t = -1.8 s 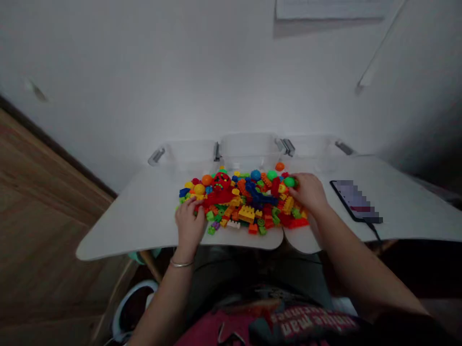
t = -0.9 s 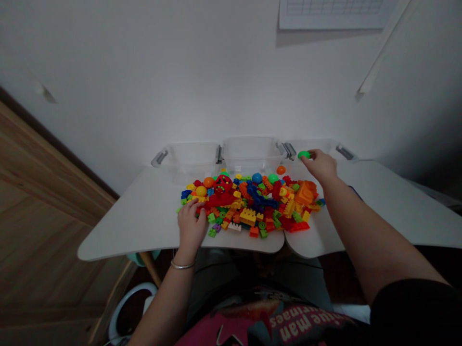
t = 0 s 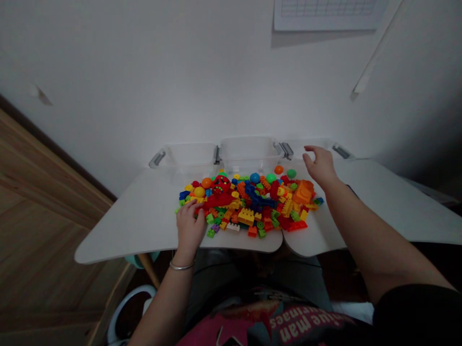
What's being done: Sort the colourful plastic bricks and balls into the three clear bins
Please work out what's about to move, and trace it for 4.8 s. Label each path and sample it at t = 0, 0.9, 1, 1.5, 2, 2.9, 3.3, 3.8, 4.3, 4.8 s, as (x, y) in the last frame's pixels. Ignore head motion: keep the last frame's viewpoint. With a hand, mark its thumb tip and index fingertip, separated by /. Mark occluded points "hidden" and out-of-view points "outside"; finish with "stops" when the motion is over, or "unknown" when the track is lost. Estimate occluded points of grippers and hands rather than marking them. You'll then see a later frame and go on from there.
green ball: (271, 178) (271, 178) (271, 178) (272, 177) (301, 156) (321, 167) stops
right hand: (304, 155)/(302, 150) (268, 179)/(275, 173) (269, 180)/(276, 174) (269, 178)/(274, 173) (297, 160)/(305, 152) (299, 156)/(302, 159) (308, 151)/(307, 146) (279, 173)/(276, 172) (277, 169)/(275, 166) (273, 170)/(275, 170)

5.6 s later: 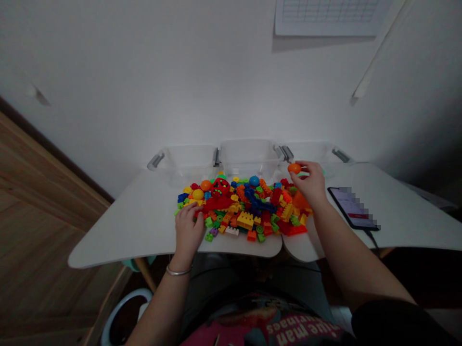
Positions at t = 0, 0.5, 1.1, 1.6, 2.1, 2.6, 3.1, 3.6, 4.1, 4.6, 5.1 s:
orange ball: (295, 168) (306, 153) (287, 172) stops
blue ball: (254, 181) (254, 181) (254, 181) (254, 180) (255, 181) (257, 181) (298, 154) (302, 160) (305, 177) stops
left hand: (200, 212)/(203, 210) (199, 213)/(203, 210) (199, 213)/(203, 210) (199, 213)/(202, 209) (199, 213)/(203, 210) (199, 213)/(203, 210) (200, 213)/(203, 210) (199, 213)/(203, 210) (199, 212)/(203, 210) (199, 213)/(203, 210) (201, 213)/(199, 201)
right hand: (292, 171)/(295, 162) (303, 154)/(308, 150) (299, 156)/(301, 156) (254, 184)/(252, 175) (255, 187)/(253, 177) (254, 185)/(255, 177) (294, 159)/(302, 149) (303, 161)/(306, 159) (303, 162)/(303, 167) (300, 160)/(299, 160) (276, 205)/(273, 198)

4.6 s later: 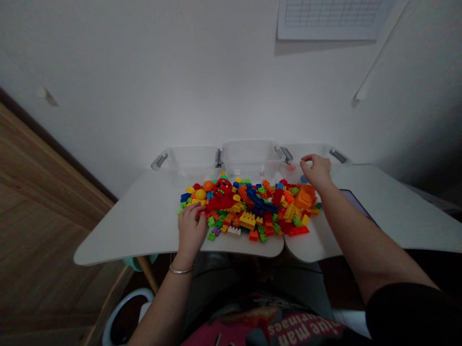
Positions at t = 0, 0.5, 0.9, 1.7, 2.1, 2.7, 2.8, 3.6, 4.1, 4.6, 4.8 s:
red perforated ball: (224, 188) (224, 188) (225, 189) (224, 182) (237, 192) (269, 197) (274, 195) (291, 181) (298, 174) stops
left hand: (203, 212)/(206, 209) (205, 213)/(202, 201) (223, 196)/(219, 182) (230, 187)/(220, 170) (246, 198)/(232, 178) (259, 213)/(258, 188) (255, 213)/(254, 189) (219, 214)/(214, 198) (219, 214)/(214, 197) (218, 214)/(213, 197) (215, 210)/(210, 194)
right hand: (302, 161)/(302, 162) (278, 206)/(276, 199) (283, 212)/(279, 206) (286, 213)/(279, 209) (284, 207)/(280, 201) (270, 201)/(271, 187) (274, 197)/(275, 184) unknown

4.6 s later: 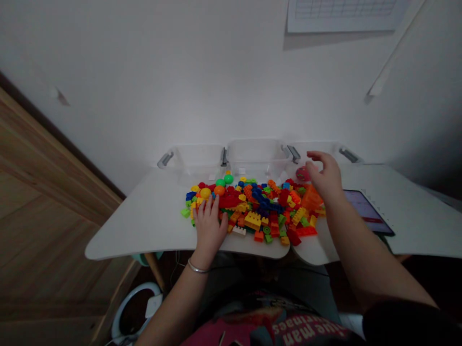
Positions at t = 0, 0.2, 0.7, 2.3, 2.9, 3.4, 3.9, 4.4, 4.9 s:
orange ball: (219, 191) (219, 191) (221, 190) (284, 197) (310, 183) (329, 173) stops
yellow ball: (205, 193) (205, 193) (205, 193) (205, 193) (205, 193) (206, 192) (209, 194) (229, 193) (253, 205)
left hand: (223, 213)/(218, 196) (220, 209)/(216, 193) (224, 193)/(219, 183) (224, 209)/(217, 193) (218, 206)/(209, 192) (217, 200)/(208, 189) (212, 197)/(209, 187) (232, 198)/(223, 183) (253, 212)/(250, 198)
right hand: (308, 164)/(307, 156) (285, 191)/(283, 182) (274, 206)/(271, 196) (279, 202)/(281, 190) unknown

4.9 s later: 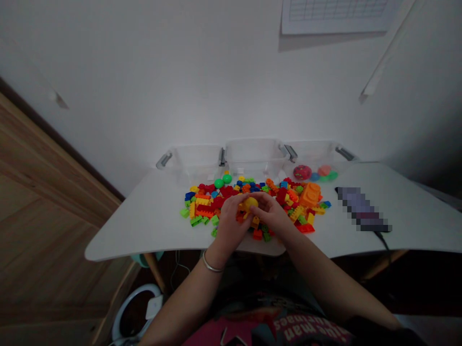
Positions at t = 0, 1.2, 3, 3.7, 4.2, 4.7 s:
yellow ball: (250, 204) (325, 155) (315, 172) stops
green ball: (219, 184) (219, 184) (222, 181) (222, 177) (255, 204) (267, 203)
left hand: (250, 210)/(248, 196) (227, 214)/(222, 199) (218, 185)/(225, 180) (222, 183)/(225, 171) (255, 209)/(253, 197) (251, 215)/(250, 197)
right hand: (249, 207)/(249, 197) (320, 158)/(326, 151) unknown

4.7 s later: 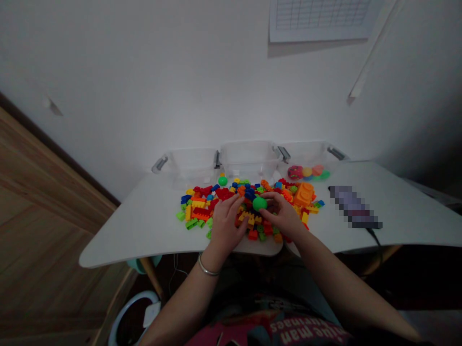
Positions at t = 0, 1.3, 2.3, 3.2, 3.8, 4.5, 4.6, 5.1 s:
green ball: (260, 204) (313, 156) (300, 163) stops
green ball: (222, 181) (222, 181) (222, 181) (222, 181) (224, 181) (220, 179) (221, 178) (261, 214)
left hand: (245, 216)/(244, 199) (235, 219)/(233, 202) (232, 217)/(229, 201) (200, 191)/(198, 183) (220, 183)/(223, 175) (223, 182)/(221, 176) (223, 182)/(220, 176) (260, 220)/(260, 210)
right hand: (259, 210)/(261, 198) (311, 159)/(310, 152) (288, 211)/(285, 201) (293, 210)/(289, 202) (294, 209)/(289, 202) (296, 208)/(291, 202) (296, 208)/(291, 203) (273, 213)/(270, 203)

